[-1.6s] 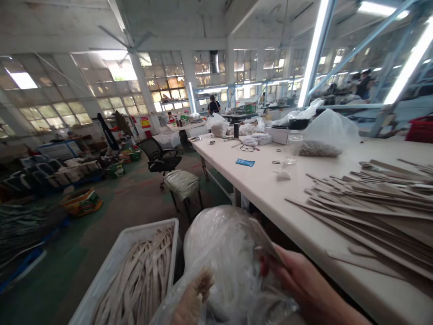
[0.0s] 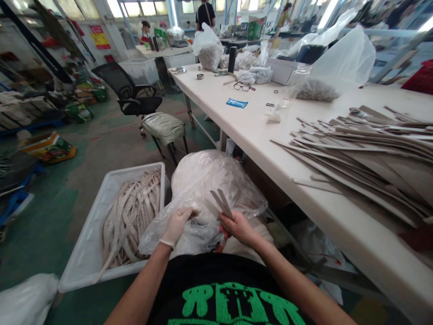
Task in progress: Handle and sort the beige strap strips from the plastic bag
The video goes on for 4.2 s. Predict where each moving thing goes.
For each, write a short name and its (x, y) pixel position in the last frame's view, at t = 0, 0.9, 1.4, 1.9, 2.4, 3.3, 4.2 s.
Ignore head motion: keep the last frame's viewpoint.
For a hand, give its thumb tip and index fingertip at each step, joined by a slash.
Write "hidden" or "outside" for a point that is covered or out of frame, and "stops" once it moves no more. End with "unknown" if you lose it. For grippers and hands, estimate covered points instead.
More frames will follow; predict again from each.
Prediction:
bunch of short beige strips: (222, 206) (234, 208) (234, 201) (218, 197) (223, 199) (230, 192) (221, 209)
long beige fabric strap: hidden hidden hidden (209, 217) (220, 238) (203, 210) (207, 213)
left hand: (193, 208)/(197, 211) (199, 204)/(196, 210) (195, 228)/(196, 229) (207, 224)/(213, 222) (203, 205)/(208, 201) (203, 198)/(202, 201) (209, 199)/(209, 199)
right hand: (218, 216)/(221, 225) (230, 216)/(228, 223) (226, 212)/(223, 219) (211, 214)/(210, 215) (215, 215)/(212, 221) (232, 199)/(222, 207) (217, 219)/(218, 226)

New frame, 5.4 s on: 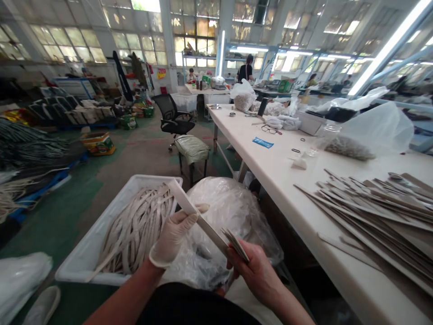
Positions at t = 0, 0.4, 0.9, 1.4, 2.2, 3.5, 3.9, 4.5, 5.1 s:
bunch of short beige strips: (236, 246) (231, 251) (221, 249) (218, 242) (220, 245) hidden (295, 250) (268, 217) (312, 220)
long beige fabric strap: (200, 219) (190, 225) (193, 235) (198, 235) (200, 237) (234, 256) (213, 277) (234, 271) (244, 252)
left hand: (200, 218)/(200, 211) (188, 221)/(192, 220) (193, 230)/(199, 230) (201, 234)/(207, 238) (201, 235)/(206, 234) (181, 204)/(188, 202) (211, 223)/(215, 217) (233, 253)/(237, 243) (215, 278)/(219, 284)
right hand: (226, 248)/(229, 265) (219, 253)/(228, 271) (214, 251)/(223, 267) (215, 249)/(222, 266) (217, 250)/(218, 257) unknown

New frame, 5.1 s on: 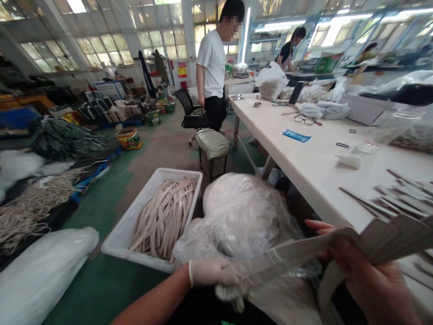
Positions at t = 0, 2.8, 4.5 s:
bunch of short beige strips: (386, 240) (293, 259) (267, 259)
left hand: (243, 284)/(245, 290) (253, 252)/(247, 262) (249, 240)/(243, 240)
right hand: (332, 237)/(322, 232) (278, 261)/(273, 260) (260, 267)/(254, 290)

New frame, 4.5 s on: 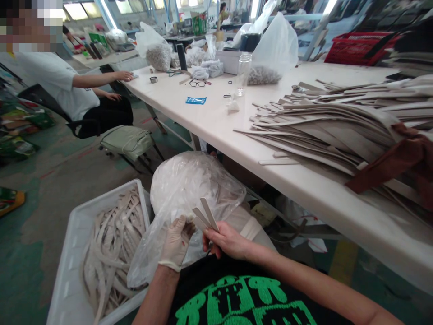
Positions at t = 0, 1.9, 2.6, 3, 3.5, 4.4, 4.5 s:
bunch of short beige strips: (206, 218) hidden (189, 220) (192, 222) (192, 221) (192, 243) (192, 243)
long beige fabric strap: (189, 224) hidden (167, 222) (172, 225) (178, 225) (176, 234) (169, 229)

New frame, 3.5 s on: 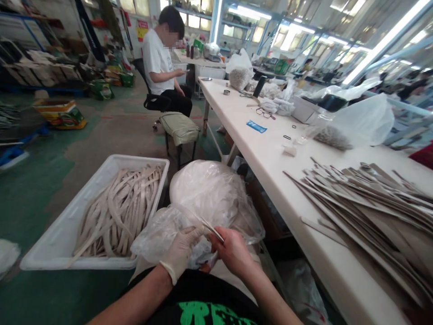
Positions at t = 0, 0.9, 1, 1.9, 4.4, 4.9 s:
bunch of short beige strips: (212, 230) (212, 252) (208, 252) (306, 270) (248, 234) (242, 237)
long beige fabric strap: (200, 226) (200, 234) (196, 225) (176, 180) hidden hidden
left hand: (202, 227)/(202, 226) (207, 230)/(210, 233) unknown
right hand: (211, 237)/(216, 251) (216, 249)/(207, 239) (208, 248)/(201, 243) (283, 274)/(266, 271) (237, 237)/(234, 241) (236, 238)/(232, 243)

